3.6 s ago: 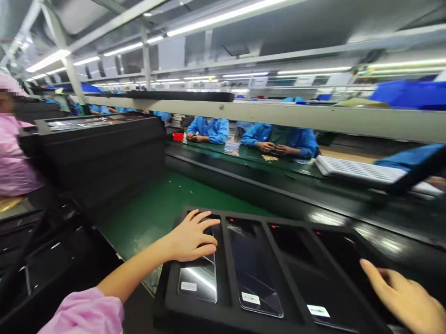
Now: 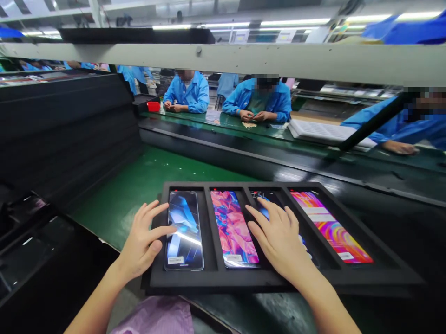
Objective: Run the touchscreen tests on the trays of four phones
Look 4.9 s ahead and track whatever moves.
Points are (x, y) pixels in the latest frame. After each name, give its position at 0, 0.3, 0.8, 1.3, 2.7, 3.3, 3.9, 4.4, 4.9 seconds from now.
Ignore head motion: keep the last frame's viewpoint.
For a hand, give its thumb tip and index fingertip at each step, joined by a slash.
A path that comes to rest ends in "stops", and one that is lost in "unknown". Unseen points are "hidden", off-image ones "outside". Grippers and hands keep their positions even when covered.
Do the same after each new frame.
left hand: (159, 243)/(175, 232) (154, 262)/(177, 247) (149, 269)/(174, 249) (155, 252)/(176, 237) unknown
right hand: (251, 224)/(244, 211) (250, 239)/(233, 234) (243, 246)/(226, 249) (310, 251)/(282, 247) (391, 251)/(351, 251) (372, 248)/(339, 249) (302, 254)/(272, 241) (272, 251)/(248, 243) (324, 258)/(294, 242)

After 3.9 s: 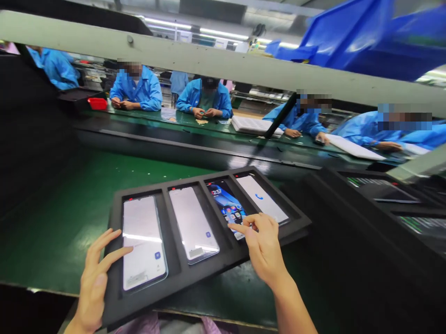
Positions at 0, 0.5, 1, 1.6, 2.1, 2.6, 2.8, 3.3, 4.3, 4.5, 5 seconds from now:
left hand: (104, 272)/(129, 252) (127, 313)/(158, 263) (129, 304)/(159, 255) (125, 279)/(154, 254) (110, 329)/(134, 270) (114, 324)/(132, 264) (113, 320)/(133, 268) (87, 313)/(125, 256) (96, 318)/(129, 263) (98, 315)/(130, 260) (104, 312)/(133, 251)
right hand: (245, 231)/(224, 226) (223, 237)/(205, 235) (259, 229)/(240, 222) (294, 212)/(280, 209) (226, 242)/(208, 232) (171, 260)/(155, 256) (172, 259)/(156, 253) (164, 249)/(152, 237) (169, 257)/(154, 256) (156, 264)/(144, 254) (166, 257)/(156, 263)

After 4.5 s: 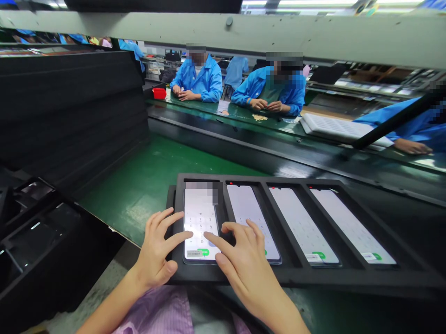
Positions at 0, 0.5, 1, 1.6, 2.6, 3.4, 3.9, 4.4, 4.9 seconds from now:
right hand: (220, 248)/(205, 235) (228, 246)/(213, 247) (232, 247)/(212, 244) (226, 246)/(212, 237) (208, 226)/(199, 214) (216, 224)/(207, 214) (229, 226)/(216, 214) (224, 223)/(214, 213) (232, 235)/(215, 223)

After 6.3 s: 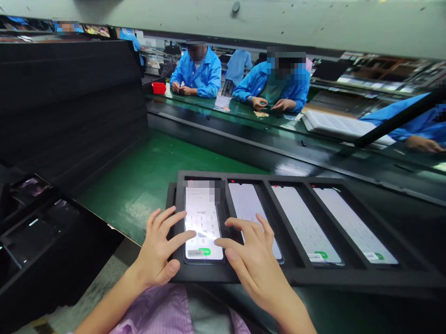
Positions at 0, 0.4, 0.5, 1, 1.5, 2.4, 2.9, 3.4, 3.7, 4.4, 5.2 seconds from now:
left hand: (178, 266)/(195, 235) (179, 265)/(194, 243) (178, 265)/(193, 241) (250, 276)/(250, 245) (265, 275)/(260, 241) (264, 272)/(262, 248) (259, 260)/(256, 238) (261, 267)/(259, 244) (260, 266)/(255, 249) (327, 271)/(312, 252) (330, 267)/(314, 246)
right hand: (228, 247)/(214, 245) (230, 245)/(213, 240) (239, 247)/(220, 239) (308, 248)/(279, 243) (307, 247)/(279, 246) (302, 246)/(279, 248) (283, 248)/(262, 237) (303, 246)/(277, 247) (305, 247)/(279, 249) (393, 261)/(344, 249) (378, 255)/(331, 242)

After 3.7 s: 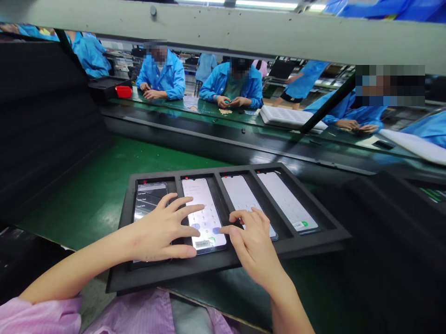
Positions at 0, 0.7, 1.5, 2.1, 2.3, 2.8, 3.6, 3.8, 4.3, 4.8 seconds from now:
left hand: (196, 254)/(200, 239) (253, 245)/(249, 231) (255, 242)/(250, 226) (251, 239)/(249, 223) (255, 244)/(253, 229) (257, 238)/(256, 227) (314, 226)/(300, 216) (310, 221)/(297, 213) (305, 220)/(293, 213) (302, 219)/(287, 213)
right hand: (236, 229)/(221, 235) (300, 226)/(272, 224) (291, 223)/(264, 220) (298, 229)/(269, 223) (290, 230)/(266, 227) (345, 227)/(307, 211) (343, 218)/(309, 214) (344, 218)/(311, 213) (338, 217)/(307, 211) (332, 219)/(305, 210)

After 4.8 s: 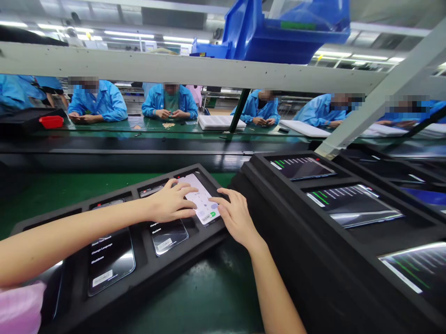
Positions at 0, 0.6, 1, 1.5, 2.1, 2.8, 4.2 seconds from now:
left hand: (195, 213)/(196, 210) (197, 214)/(196, 212) (197, 218)/(202, 211) (200, 220)/(205, 213) (196, 221)/(200, 214) outside/(22, 269) outside/(28, 280)
right hand: (219, 204)/(208, 202) (226, 203)/(215, 206) (226, 201)/(214, 206) (225, 201)/(214, 204) (226, 200)/(215, 206) (177, 222)/(168, 221) (206, 197)/(198, 203)

